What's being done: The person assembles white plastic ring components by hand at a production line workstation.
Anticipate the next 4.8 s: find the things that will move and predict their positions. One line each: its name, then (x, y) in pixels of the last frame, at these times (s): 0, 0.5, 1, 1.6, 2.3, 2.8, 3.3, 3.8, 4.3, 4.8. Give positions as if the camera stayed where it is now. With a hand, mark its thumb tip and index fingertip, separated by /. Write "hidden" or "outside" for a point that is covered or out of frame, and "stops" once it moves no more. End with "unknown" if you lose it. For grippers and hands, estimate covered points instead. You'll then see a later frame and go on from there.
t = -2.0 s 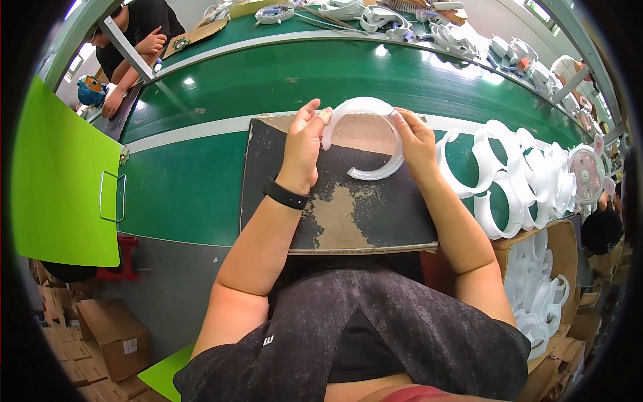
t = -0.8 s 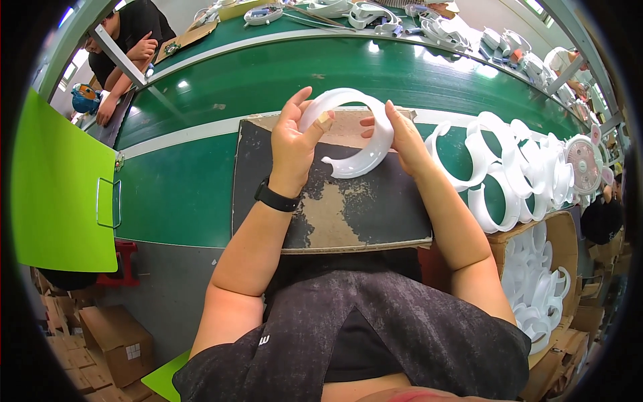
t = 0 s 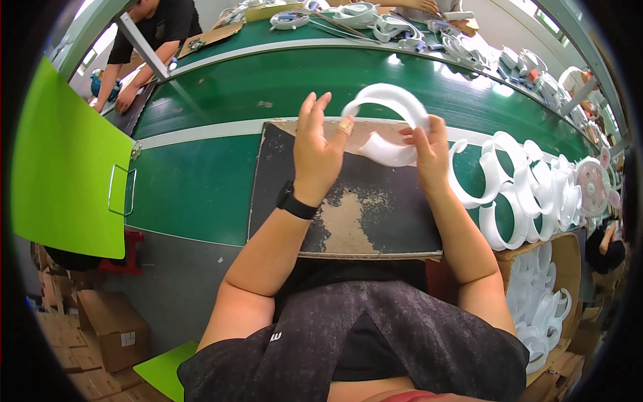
white C-shaped plastic ring: (387, 125) (383, 120) (372, 122) (374, 123) (368, 124) (368, 114) (379, 114) (369, 114) (359, 112) (360, 117)
left hand: (349, 120)/(329, 98) (371, 134)/(346, 108) (375, 140)/(379, 140) (372, 139)/(376, 137) (363, 131)/(364, 131) (355, 127)/(361, 123) (349, 133)/(363, 124) (338, 130)/(353, 121) (319, 116)/(332, 113) (317, 115)/(326, 112)
right hand: (415, 125)/(414, 116) (382, 149)/(398, 123) (376, 158)/(387, 123) (379, 155)/(383, 127) (372, 163)/(369, 139) (376, 156)/(373, 136) (391, 156)/(373, 135) (388, 156)/(375, 138) (377, 155)/(377, 141) (379, 153)/(381, 139)

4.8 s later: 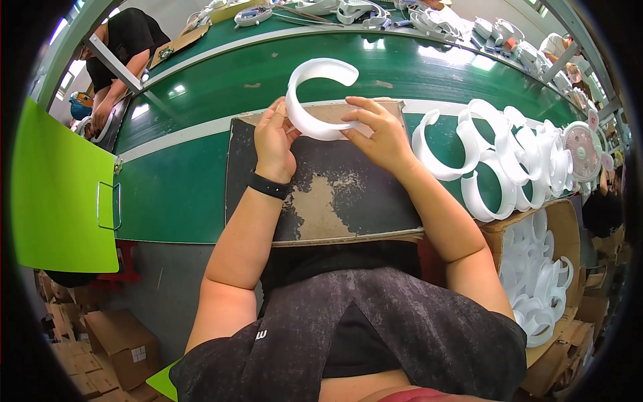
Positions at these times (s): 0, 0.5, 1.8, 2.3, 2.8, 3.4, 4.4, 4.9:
white C-shaped plastic ring: (323, 99) (326, 113) (475, 148) stops
left hand: (280, 103)/(290, 100) (282, 102)/(271, 93) (281, 101)/(281, 93) (294, 101)/(297, 95) (303, 106)/(303, 98) (307, 106)/(308, 100) (313, 106)/(318, 100) (305, 103)/(313, 96)
right hand: (346, 133)/(347, 119) (347, 138)/(350, 118) (476, 176)/(497, 159) (545, 226)/(558, 224) (518, 238)/(526, 239) (535, 226)/(542, 220) (531, 249)/(536, 248) (565, 250)/(573, 245)

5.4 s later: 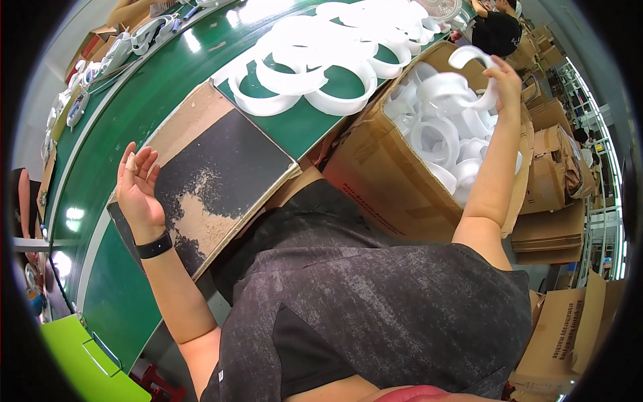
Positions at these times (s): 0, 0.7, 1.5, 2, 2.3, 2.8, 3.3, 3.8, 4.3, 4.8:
white C-shaped plastic ring: (473, 78) (484, 106) (432, 71) (263, 169) (265, 173) (340, 146) (381, 135) (392, 102) (457, 87) (473, 116)
white C-shaped plastic ring: hidden hidden (418, 74) (261, 172) (264, 176) (340, 150) (382, 136) (388, 104) (365, 169) (410, 126)
left hand: (129, 157)/(133, 144) (131, 156)/(136, 141) (157, 148)/(161, 134) (225, 169)/(219, 141) (227, 174)/(227, 151) (342, 122)/(317, 112) (364, 114)/(358, 96) (352, 99)/(345, 96) (352, 112)/(352, 101) (374, 93)/(372, 110)
right hand: (485, 70)/(487, 57) (474, 109)/(474, 100) (453, 49)/(439, 57) (260, 125)/(272, 123) (269, 130)/(275, 125) (352, 122)/(354, 108) (431, 113)/(415, 115) (445, 107)/(421, 112) (489, 108)/(462, 100) (474, 124)/(482, 116)

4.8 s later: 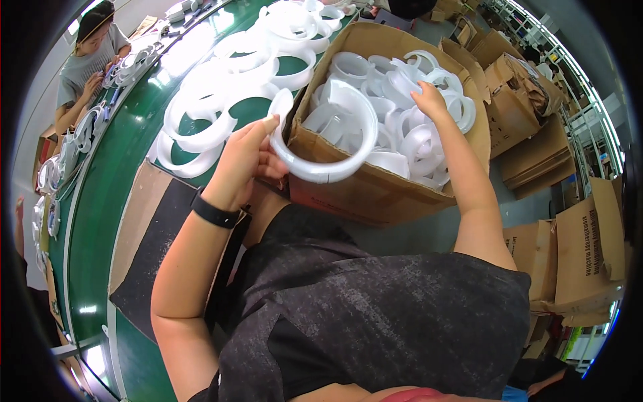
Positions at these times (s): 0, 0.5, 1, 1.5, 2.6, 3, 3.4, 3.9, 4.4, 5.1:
white C-shaped plastic ring: (407, 84) (408, 84) (433, 64) (404, 78) (322, 89) (397, 71) (427, 49) (429, 53) (331, 115) (405, 77)
white C-shaped plastic ring: (323, 133) (336, 114) (336, 114) (336, 114) hidden hidden hidden hidden hidden hidden
white C-shaped plastic ring: hidden hidden (423, 89) (384, 105) (330, 123) (342, 114) (336, 108) (328, 129) stops
white C-shaped plastic ring: hidden hidden (435, 70) (406, 82) (321, 91) (395, 72) (425, 50) (426, 54) (329, 115) (284, 69)
left hand: (275, 118)/(284, 132) (330, 121)/(322, 111) (309, 127)/(314, 120) (333, 147)/(317, 118) (338, 148)/(332, 137) (321, 137)/(318, 133) (318, 136)/(318, 130) (343, 150)/(325, 110) (283, 93)/(295, 100) (237, 75)/(256, 85)
right hand: (410, 92)/(416, 81) (413, 80)/(417, 82) (447, 45)/(448, 46) (406, 59)/(407, 60) (374, 56)/(365, 48) (430, 35)/(422, 33) (466, 41)/(460, 35) (463, 66)/(458, 63) (384, 74)/(361, 81) (434, 59)/(418, 64)

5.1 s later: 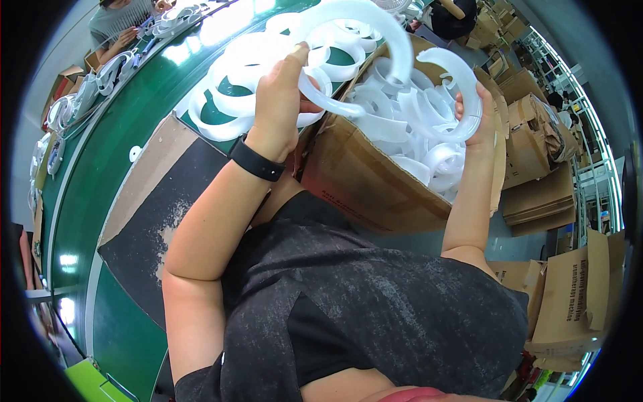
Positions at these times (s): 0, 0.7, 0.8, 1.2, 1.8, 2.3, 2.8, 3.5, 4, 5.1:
white C-shaped plastic ring: (447, 95) (423, 107) (449, 104) hidden hidden hidden hidden hidden hidden hidden
left hand: (308, 48)/(317, 63) (385, 125)/(364, 104) (395, 131)/(371, 92) (387, 74)/(358, 15) (91, 221)/(85, 221) (97, 233)/(95, 233) stops
right hand: (478, 86)/(461, 86) (445, 109)/(436, 96) (466, 104)/(461, 96) (472, 92)/(485, 85) (312, 98)/(309, 78) (168, 226)/(157, 213) (143, 190)/(141, 183) (148, 200)/(144, 191) stops

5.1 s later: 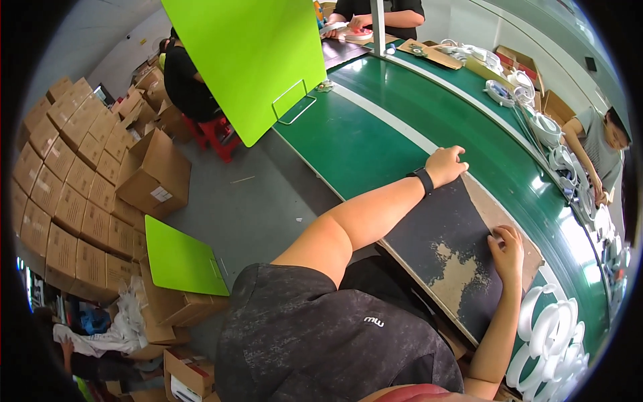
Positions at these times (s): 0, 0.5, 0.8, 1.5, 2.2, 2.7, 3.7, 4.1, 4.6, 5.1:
left hand: (465, 165)/(460, 152) (465, 163)/(460, 148) (462, 156)/(459, 145) (460, 153)/(458, 144) (457, 150)/(455, 141) (457, 150)/(455, 139) (462, 155)/(459, 143) unknown
right hand: (491, 239)/(495, 232) (499, 230)/(501, 224) (498, 231)/(499, 226) (500, 230)/(502, 225) (507, 225)/(517, 216) (498, 233)/(513, 223) (505, 235)/(515, 229) stops

